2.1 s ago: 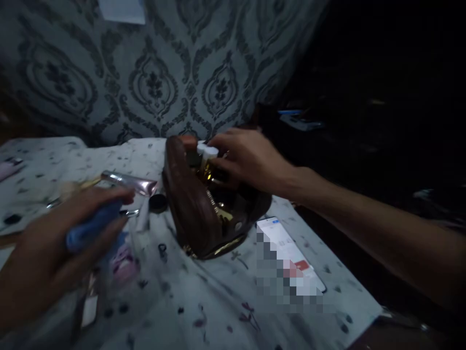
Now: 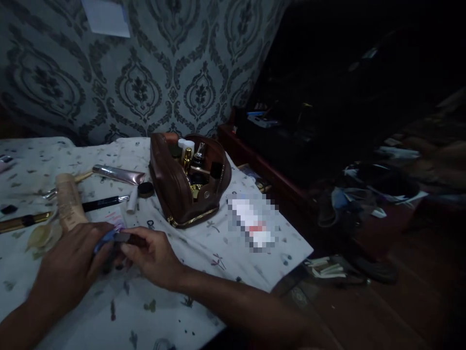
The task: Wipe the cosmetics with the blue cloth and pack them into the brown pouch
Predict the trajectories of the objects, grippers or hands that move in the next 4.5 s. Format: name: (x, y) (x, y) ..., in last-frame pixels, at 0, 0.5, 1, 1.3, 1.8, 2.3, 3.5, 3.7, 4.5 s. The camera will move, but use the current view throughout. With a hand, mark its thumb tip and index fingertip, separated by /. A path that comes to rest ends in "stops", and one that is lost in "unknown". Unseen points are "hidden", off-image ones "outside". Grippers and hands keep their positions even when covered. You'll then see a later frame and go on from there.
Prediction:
blue cloth: (106, 239) (93, 241) (83, 235) (106, 237) (90, 239) (90, 245) (93, 268) (91, 261) (159, 189)
dark red lip gloss: (122, 237) (123, 232) (117, 231) (125, 236) (123, 224) (127, 232) (134, 227) (124, 237) (188, 135)
left hand: (111, 243)/(114, 233) (104, 229)/(105, 228) (88, 226)/(87, 219) (107, 239)/(115, 231) (95, 222)/(103, 224) (96, 227)/(104, 222) (115, 251)/(118, 251) (107, 239)/(111, 239) (156, 192)/(180, 180)
right hand: (113, 250)/(112, 239) (118, 241)/(127, 226) (122, 233)/(129, 226) (114, 248)/(118, 235) (120, 233)/(127, 220) (121, 234)/(125, 219) (124, 230)/(130, 206) (116, 240)/(122, 214) (192, 141)/(188, 131)

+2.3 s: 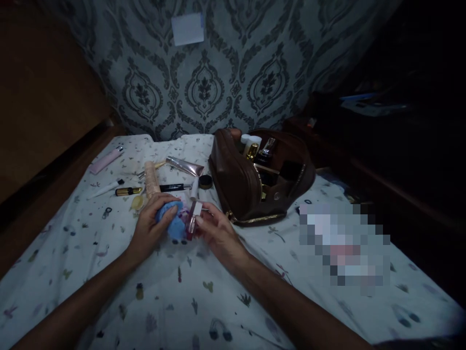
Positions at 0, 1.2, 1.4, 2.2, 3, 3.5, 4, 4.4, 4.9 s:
blue cloth: (172, 220) (176, 238) (174, 232) (232, 183) stops
dark red lip gloss: (194, 217) (201, 214) (195, 220) (273, 125) (245, 141) (248, 136) (251, 132) (252, 131) hidden
left hand: (177, 207)/(181, 204) (191, 230)/(192, 231) (186, 218)/(186, 219) (227, 186)/(254, 177) (228, 186)/(255, 177) (226, 187)/(255, 177) (226, 188)/(256, 176) (222, 188)/(255, 176) (221, 189)/(254, 176)
right hand: (196, 217)/(195, 205) (199, 214)/(199, 195) (195, 221)/(195, 201) (269, 136)/(267, 124) (249, 144)/(244, 145) (251, 147)/(247, 147) (249, 140)/(249, 144) stops

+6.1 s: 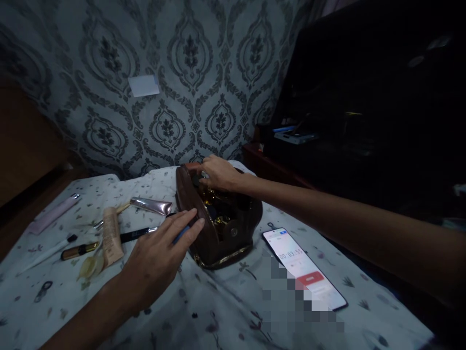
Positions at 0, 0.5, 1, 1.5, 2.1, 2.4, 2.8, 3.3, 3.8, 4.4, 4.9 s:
blue cloth: (181, 233) (163, 242) (90, 232) (104, 234) (124, 237) (129, 266) (117, 274) (107, 286) (102, 286) (125, 292) (135, 291)
black tube with silver cap: (138, 233) (138, 233) (138, 233) (140, 240) (144, 249) (147, 254) (151, 280) (144, 280) (138, 285) (142, 283) (144, 289)
left hand: (176, 238)/(203, 221) (167, 246)/(188, 228) (94, 218)/(98, 211) (156, 228)/(163, 215) (134, 224)/(136, 220) (137, 233)/(141, 228) (125, 249)/(128, 248) (125, 257)/(120, 266) (117, 254)/(119, 262) (136, 266)/(148, 253) (150, 304)/(156, 290)
right hand: (203, 179)/(202, 173) (204, 172)/(202, 173) (147, 295)/(159, 294) (151, 265)/(156, 265) (153, 268)/(156, 254) (145, 277)/(147, 257) (145, 281)/(140, 294) (142, 300)/(145, 281) (140, 285)/(145, 297) (145, 275)/(143, 292) (144, 278)/(146, 275)

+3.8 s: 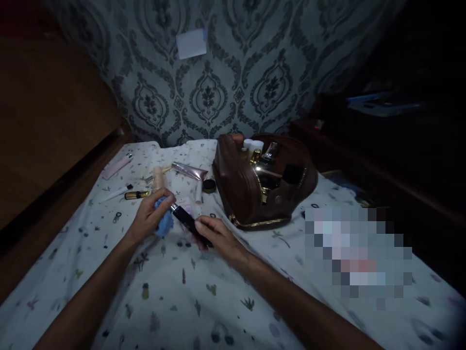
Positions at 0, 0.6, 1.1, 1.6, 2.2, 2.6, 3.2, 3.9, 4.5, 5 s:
blue cloth: (163, 217) (180, 224) (185, 227) (149, 218) (155, 214) (159, 210) (262, 176) (246, 185) stops
black tube with silver cap: (189, 223) (193, 222) (194, 226) (188, 203) (174, 213) (179, 216) (324, 179) (255, 178) hidden hidden
left hand: (173, 197)/(173, 205) (190, 206)/(195, 203) (199, 237)/(200, 232) (171, 209)/(169, 207) (163, 183)/(162, 184) (169, 181)/(164, 189) (273, 160)/(267, 157) (251, 173)/(258, 174) stops
right hand: (193, 221)/(193, 233) (196, 216)/(190, 230) (197, 217)/(195, 218) (211, 203)/(212, 205) (187, 233)/(194, 235) (196, 241)/(196, 237) (358, 204)/(334, 198) (264, 183)/(262, 175) (259, 175)/(259, 165) (244, 174)/(240, 168)

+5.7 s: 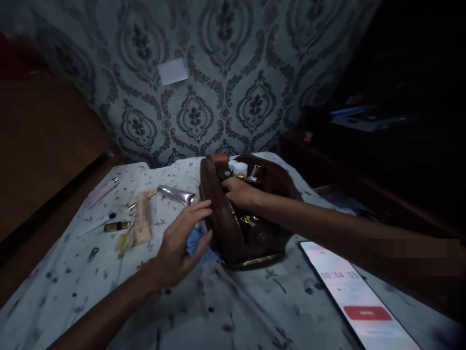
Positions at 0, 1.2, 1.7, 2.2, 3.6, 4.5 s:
blue cloth: (199, 244) hidden (100, 220) (84, 245) (139, 300) (129, 306)
white tube with black cap: (97, 225) (97, 225) (96, 226) (95, 227) (158, 290) (166, 307)
long pale pink tube: (102, 193) hidden (117, 201) (118, 212) stops
right hand: (218, 200)/(215, 201) (165, 278)/(154, 283) (164, 278)/(159, 284) (166, 280)/(162, 283) (150, 298)/(166, 315) (149, 299)/(158, 305)

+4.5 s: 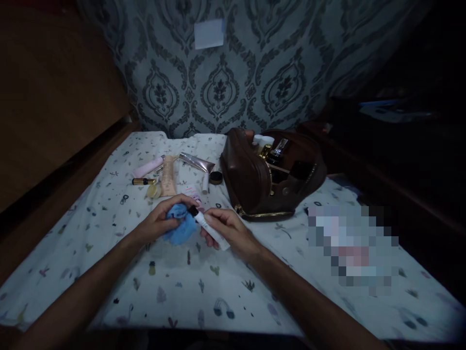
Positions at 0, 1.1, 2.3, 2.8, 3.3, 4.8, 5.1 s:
blue cloth: (180, 224) (175, 225) (189, 235) (171, 226) (170, 205) (235, 185) (255, 161)
white tube with black cap: (210, 227) (206, 225) (179, 250) (200, 213) (200, 207) (360, 191) (351, 174)
left hand: (189, 219)/(196, 208) (188, 213)/(190, 213) (203, 230)/(202, 227) (187, 231)/(192, 224) (177, 191)/(175, 195) (240, 186)/(248, 181) (253, 170)/(279, 163)
right hand: (202, 216)/(201, 227) (200, 225)/(199, 228) (199, 221)/(196, 215) (214, 204)/(212, 202) (207, 212)/(210, 210) (331, 227)/(351, 225) (400, 200)/(418, 191)

